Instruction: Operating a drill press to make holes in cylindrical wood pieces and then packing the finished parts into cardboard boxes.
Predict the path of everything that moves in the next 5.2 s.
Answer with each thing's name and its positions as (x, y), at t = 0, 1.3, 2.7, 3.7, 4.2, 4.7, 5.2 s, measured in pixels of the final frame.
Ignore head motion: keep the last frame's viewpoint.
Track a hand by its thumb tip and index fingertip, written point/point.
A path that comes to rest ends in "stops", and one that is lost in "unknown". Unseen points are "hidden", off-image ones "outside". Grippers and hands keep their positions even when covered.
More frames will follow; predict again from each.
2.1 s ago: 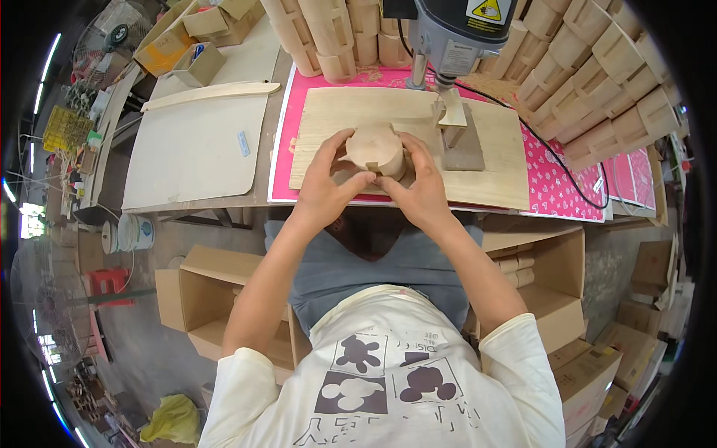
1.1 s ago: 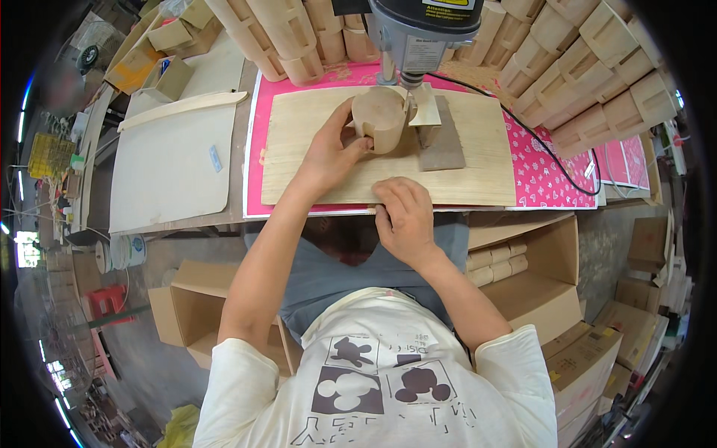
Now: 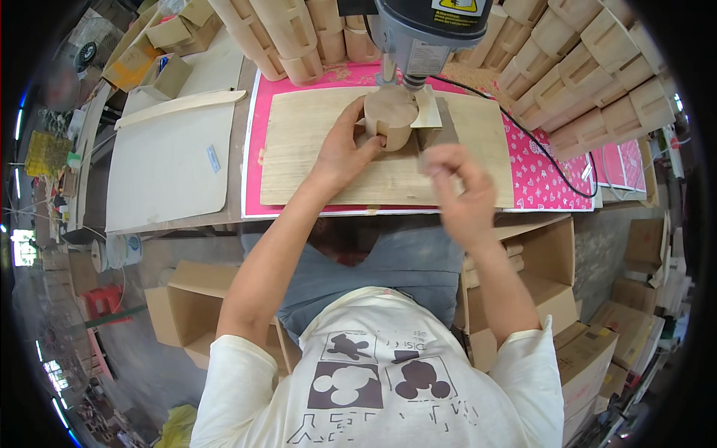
notched wooden cylinder: (390, 116) (394, 115) (375, 130) (389, 114) stops
drill press lever with red knob: hidden (520, 79) hidden hidden hidden (506, 21) (530, 56)
left hand: (379, 140)/(369, 96) (398, 147)/(378, 98) (377, 180)/(342, 138) (404, 147)/(376, 100) (409, 143)/(387, 98) stops
right hand: (434, 169)/(431, 160) (525, 75)/(507, 56) (461, 114)/(459, 110) (460, 121)/(460, 116) (496, 4)/(473, 2) (506, 2)/outside (518, 41)/(496, 31)

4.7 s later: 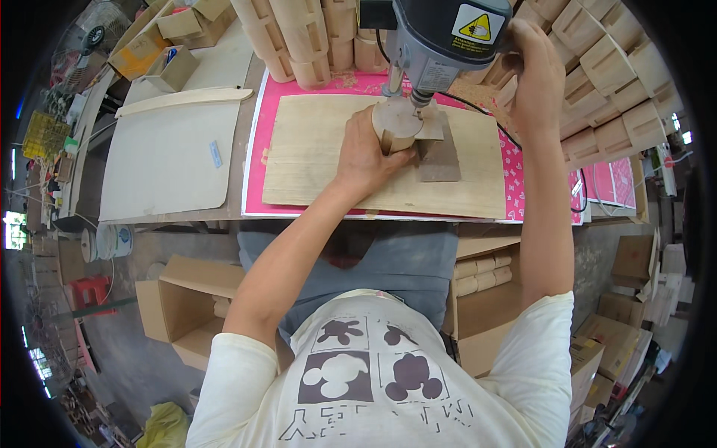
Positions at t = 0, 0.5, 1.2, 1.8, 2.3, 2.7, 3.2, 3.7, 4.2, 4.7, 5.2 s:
notched wooden cylinder: (397, 123) (397, 122) (375, 130) (379, 133) (393, 124) (397, 124) (400, 124) (398, 123) (396, 123) (380, 159) (496, 246)
drill press lever with red knob: (513, 45) (533, 80) hidden hidden hidden hidden hidden (523, 104) hidden hidden hidden
left hand: (408, 152)/(390, 107) (409, 153)/(391, 106) (385, 159)/(350, 114) (387, 167)/(367, 114) (403, 157)/(380, 107) (408, 155)/(389, 108) (408, 153)/(391, 109) (407, 154)/(389, 109) (406, 152)/(387, 109) (390, 186)/(361, 139) (459, 285)/(476, 216)
right hand: (516, 27)/(495, 22) (523, 66)/(503, 54) (494, 87)/(481, 87) (463, 144)/(464, 138) (464, 144)/(464, 138) (478, 115)/(472, 115) (520, 0)/(492, 1) (519, 101)/(509, 80) outside (419, 206)/(431, 174) (481, 268)/(499, 238)

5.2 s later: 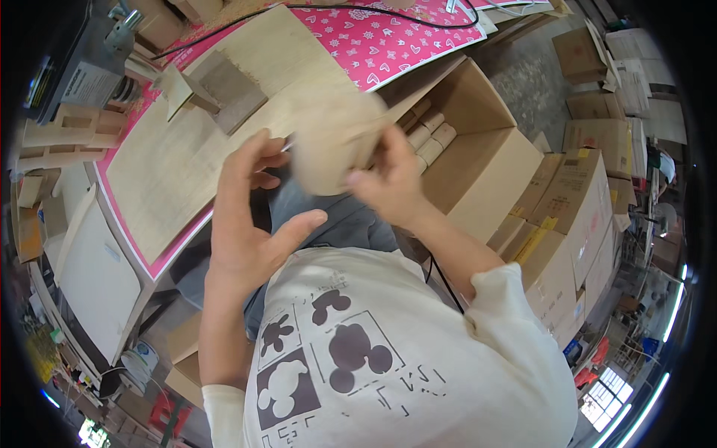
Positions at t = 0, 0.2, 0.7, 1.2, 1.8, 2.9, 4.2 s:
notched wooden cylinder: (336, 140) (436, 110) (421, 121) (425, 113) (411, 104) hidden hidden
left hand: (321, 220)/(267, 136) (287, 189)/(264, 151) (230, 191)/(219, 189) (219, 205)/(211, 204) (233, 213)/(225, 216) (225, 328)/(224, 330) (262, 303)/(251, 306)
right hand: (345, 175)/(350, 121) (440, 130)/(429, 115) (420, 119)/(423, 125) (426, 113)/(428, 113) (401, 121)/(405, 125) (354, 142)/(353, 147) (285, 244)/(287, 239)

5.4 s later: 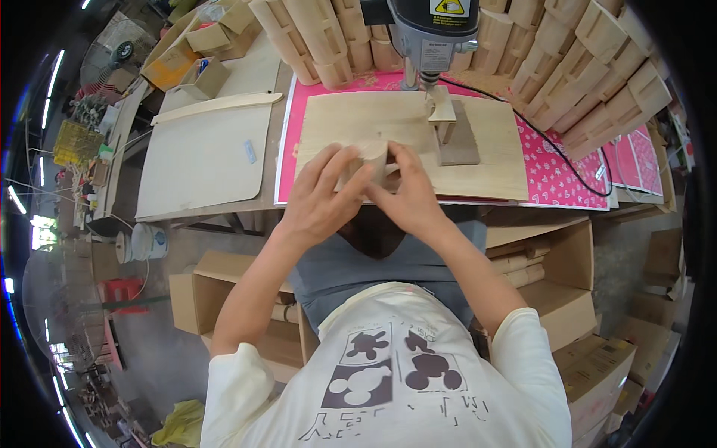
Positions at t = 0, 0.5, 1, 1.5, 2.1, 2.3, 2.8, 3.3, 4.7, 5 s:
notched wooden cylinder: (365, 166) (364, 138) (385, 123) (403, 116) (410, 117) (408, 115) (411, 114) (412, 114) (392, 119) (405, 114)
left hand: (353, 194)/(365, 165) (361, 175)/(328, 129) (390, 149)/(368, 106) (407, 141)/(389, 100) (414, 141)/(390, 98) (414, 139)/(391, 98) (416, 141)/(394, 101) (416, 140)/(395, 99) (406, 147)/(376, 103) (417, 140)/(388, 99)
right hand: (363, 187)/(382, 146) (373, 167)/(390, 131) (405, 202)/(401, 184) (403, 206)/(396, 195) (437, 176)/(433, 168) (488, 69)/(484, 66) outside (511, 65)/(500, 52) (479, 127)/(479, 121) (478, 127)/(478, 121)

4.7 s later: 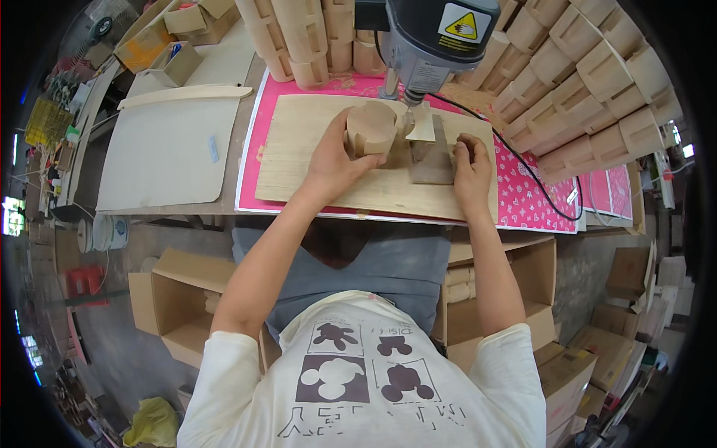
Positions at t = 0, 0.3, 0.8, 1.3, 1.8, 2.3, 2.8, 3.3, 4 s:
notched wooden cylinder: (371, 129) (385, 125) (389, 126) (389, 125) (390, 125) (391, 125) (391, 127) (358, 130) (373, 127)
drill press lever with red knob: hidden hidden hidden hidden (511, 23) (512, 104) hidden hidden hidden
left hand: (381, 161)/(356, 109) (394, 154)/(368, 106) (399, 156)/(377, 109) (401, 154)/(380, 110) (402, 153)/(382, 108) (400, 154)/(380, 108) (401, 154)/(382, 108) (369, 160)/(331, 114) (382, 158)/(357, 106)
right hand: (460, 145)/(460, 138) (459, 145)/(459, 138) (459, 146)/(459, 139) (499, 44)/(481, 39) (518, 21)/(490, 15) (521, 109)/(489, 76) (491, 18)/(472, 17) (476, 118)/(464, 119) (452, 149)/(449, 145)

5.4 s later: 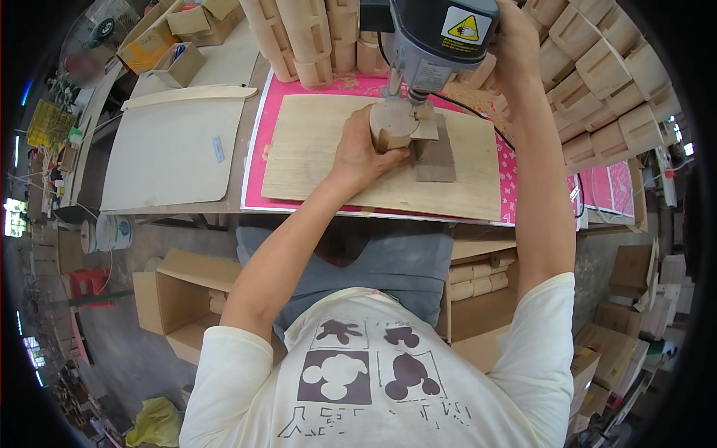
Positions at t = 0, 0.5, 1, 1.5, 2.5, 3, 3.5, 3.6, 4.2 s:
notched wooden cylinder: (393, 123) (395, 124) (394, 124) (398, 142) (407, 187) (517, 267) (502, 280) (501, 277) (502, 271)
right hand: outside/(477, 6) (511, 102)/(499, 83) (505, 98)/(500, 78) (501, 4)/(484, 3) (399, 231)/(432, 193) (513, 270)/(507, 271) (499, 276)/(502, 290) (499, 274)/(501, 288) (502, 272)/(500, 274)

